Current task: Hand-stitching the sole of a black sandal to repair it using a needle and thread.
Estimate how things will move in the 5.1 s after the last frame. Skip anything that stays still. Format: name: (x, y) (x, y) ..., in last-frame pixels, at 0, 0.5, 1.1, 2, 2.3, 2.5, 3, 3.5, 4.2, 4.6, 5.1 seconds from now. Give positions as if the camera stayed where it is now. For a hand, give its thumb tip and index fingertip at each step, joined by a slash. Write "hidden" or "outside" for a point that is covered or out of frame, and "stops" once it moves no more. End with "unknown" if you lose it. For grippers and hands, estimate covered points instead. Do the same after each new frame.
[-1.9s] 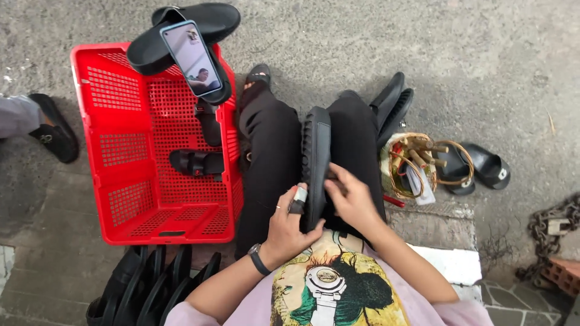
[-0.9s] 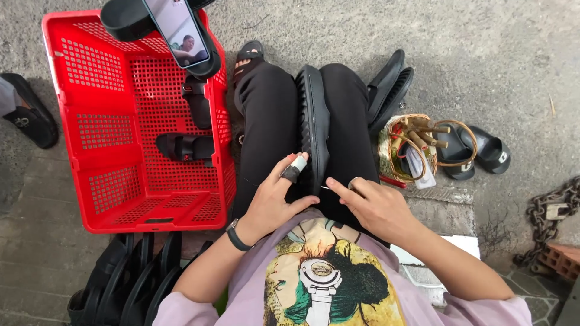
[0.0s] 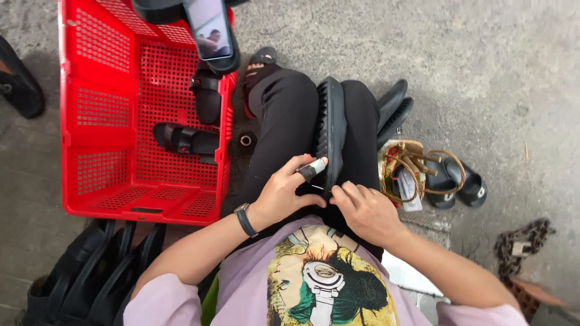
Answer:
black slide sandal with ridged sole: (330, 138) (323, 135) (322, 143) (322, 143) (322, 143) (322, 143) (322, 143) (327, 134) (326, 141) (325, 153) (325, 153)
wooden-handled stitching awl: (339, 193) (326, 193) (339, 202) hidden hidden hidden (379, 190) (354, 183) (337, 197) (336, 207) (356, 209)
thin black thread: hidden hidden (321, 207) (341, 196) (346, 193) (339, 191) (289, 187) (289, 187) (280, 186) (276, 186) (308, 181)
left hand: (328, 204)/(322, 163) (314, 221)/(301, 154) (302, 221)/(291, 219) (306, 206)/(300, 180) (282, 203)/(275, 196) (270, 210)/(269, 204) (204, 178)/(192, 177) (326, 199)/(324, 149) (330, 211)/(327, 166) (160, 137)/(152, 133) (74, 153)/(69, 150)
right hand: (343, 199)/(331, 184) (312, 206)/(304, 194) (349, 199)/(352, 195) (358, 205)/(339, 188) (533, 202)/(536, 182) (457, 208)/(458, 185) (377, 203)/(367, 184) (357, 194)/(332, 178) (334, 206)/(336, 195) (335, 212)/(336, 200) (350, 193)/(342, 171)

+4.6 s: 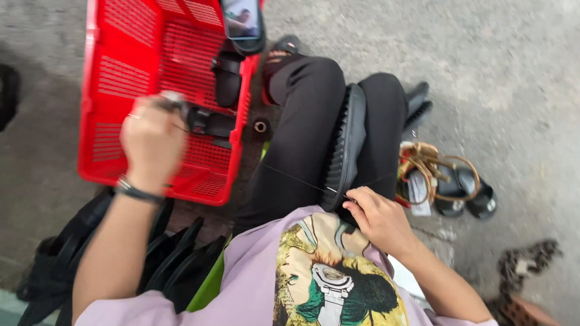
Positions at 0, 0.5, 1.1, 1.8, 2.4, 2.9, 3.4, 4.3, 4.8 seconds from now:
black slide sandal with ridged sole: (344, 147) (344, 147) (344, 147) (344, 147) (344, 144) (343, 143) (345, 134) (349, 136) (352, 147)
wooden-handled stitching awl: (352, 199) (373, 203) (373, 203) (373, 203) (351, 201) (359, 196) (376, 204) (453, 226) (373, 217)
thin black thread: (285, 174) (319, 172) (361, 169) (359, 182) (318, 192) (322, 192) (279, 185) hidden hidden
left hand: (175, 110)/(167, 105) (80, 118)/(75, 115) unknown
right hand: (346, 205)/(347, 194) (363, 188)/(358, 165) (529, 133)/(528, 129) (453, 164)/(448, 150) (345, 206)/(343, 193) (348, 203)/(341, 188) (378, 218)/(358, 202) (445, 239)/(447, 236) (358, 218)/(359, 196)

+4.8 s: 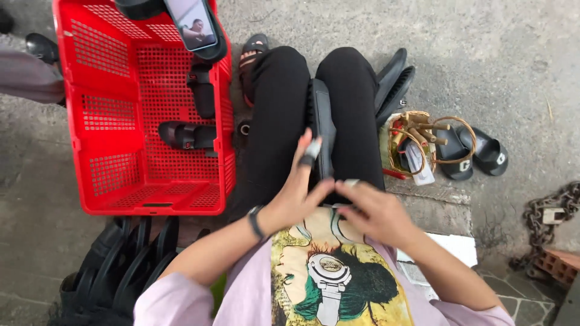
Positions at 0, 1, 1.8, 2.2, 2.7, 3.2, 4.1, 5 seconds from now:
black slide sandal with ridged sole: (322, 138) (310, 145) (311, 140) (308, 137) (309, 144) (305, 141) (308, 144) (311, 136)
wooden-handled stitching awl: (355, 206) (347, 215) (341, 190) (325, 190) (321, 192) (335, 192) (322, 194) hidden
thin black thread: hidden hidden hidden hidden (302, 191) (244, 195) (297, 192) (250, 185)
left hand: (329, 181)/(318, 138) (278, 142)/(296, 162) (312, 200)/(306, 155) (313, 200)/(305, 156) (303, 197)/(301, 188) (299, 194)/(296, 185) (299, 194)/(295, 186) (307, 213)/(300, 214)
right hand: (346, 208)/(342, 186) (337, 216)/(325, 211) (344, 200)/(320, 185) (328, 203)/(313, 184) (325, 202)/(323, 188) (343, 201)/(318, 186) (324, 202)/(322, 185) (395, 200)/(382, 187)

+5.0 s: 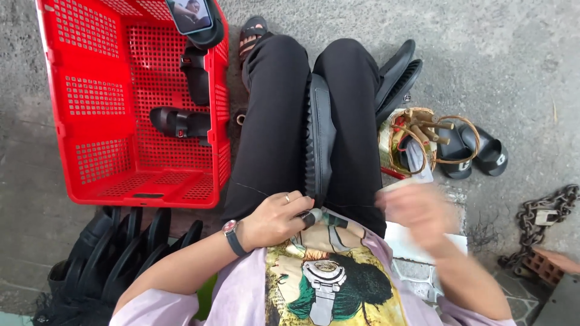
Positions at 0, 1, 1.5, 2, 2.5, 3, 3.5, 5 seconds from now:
black slide sandal with ridged sole: (318, 140) (316, 146) (312, 153) (311, 146) (309, 150) (314, 150) (312, 144) (308, 150)
wooden-handled stitching awl: hidden (345, 208) (343, 228) (343, 201) (331, 204) (334, 202) (349, 204) (339, 197)
thin black thread: (254, 189) hidden hidden hidden hidden (304, 197) (251, 189) hidden
left hand: (313, 220)/(305, 220) (306, 210)/(294, 213) (271, 126)/(286, 157) (313, 209)/(307, 163) (317, 211)/(304, 173) (310, 211)/(305, 190) (319, 224)/(307, 224) (308, 209)/(300, 157)
right hand: (403, 209)/(390, 194) (344, 217)/(334, 194) (333, 225)/(324, 216) (345, 209)/(322, 194) (332, 211)/(321, 195) (329, 209)/(326, 195) (354, 214)/(338, 201) (344, 205)/(319, 190)

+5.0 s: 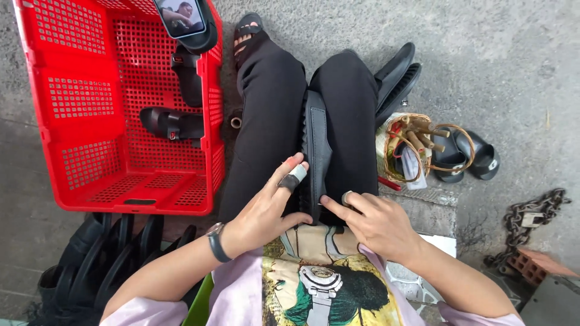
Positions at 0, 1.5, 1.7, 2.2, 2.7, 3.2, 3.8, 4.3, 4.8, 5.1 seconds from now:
wooden-handled stitching awl: (344, 205) (358, 223) (348, 213) (380, 213) (353, 231) (357, 213) (345, 209) (332, 211) (336, 212) (365, 204)
thin black thread: hidden (259, 207) (259, 206) (345, 210) (351, 190) (349, 185) (349, 185) (349, 185) (336, 185) (338, 193)
left hand: (312, 216)/(306, 164) (325, 226)/(310, 230) (319, 237)/(305, 235) (305, 221)/(293, 203) (310, 171)/(320, 185) (304, 202)/(299, 163) (321, 226)/(308, 174) (321, 223)/(310, 175) (305, 216)/(306, 204) (325, 220)/(306, 210)
right hand: (349, 213)/(324, 196) (359, 231)/(339, 216) (349, 220)/(335, 204) (383, 222)/(380, 208) (338, 235)/(331, 229) (376, 217)/(359, 204) (347, 218)/(323, 203) (341, 220)/(318, 201) (333, 220)/(332, 202) (377, 220)/(354, 206)

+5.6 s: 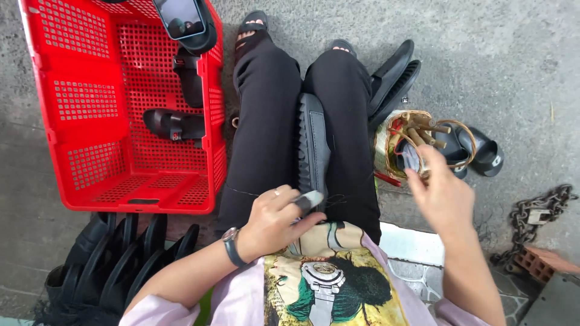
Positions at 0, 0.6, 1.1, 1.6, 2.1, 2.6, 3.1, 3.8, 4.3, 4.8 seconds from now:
black slide sandal with ridged sole: (313, 154) (318, 153) (319, 167) (321, 164) (313, 160) (315, 159) (313, 159) (312, 157) (314, 162) (313, 166)
wooden-handled stitching awl: (424, 174) (357, 212) (353, 228) (347, 220) (343, 201) (334, 203) (349, 208) (351, 208) (354, 218) (357, 229)
thin black thread: (335, 198) (257, 188) (280, 187) (305, 186) hidden hidden hidden (256, 192) (340, 197) hidden
left hand: (326, 213)/(305, 211) (318, 230)/(304, 231) (306, 224)/(306, 228) (282, 130)/(284, 152) (317, 213)/(307, 161) (316, 219)/(300, 213) (313, 208)/(309, 195) (325, 223)/(311, 227) (317, 222)/(290, 213) (301, 159)/(315, 170)
right hand: (400, 176)/(409, 168) (378, 208)/(368, 207) (348, 233)/(339, 206) (347, 223)/(332, 208) (350, 209)/(324, 194) (337, 212)/(327, 197) (362, 211)/(343, 197) (355, 213)/(344, 202) (436, 175)/(431, 176) (341, 225)/(333, 222)

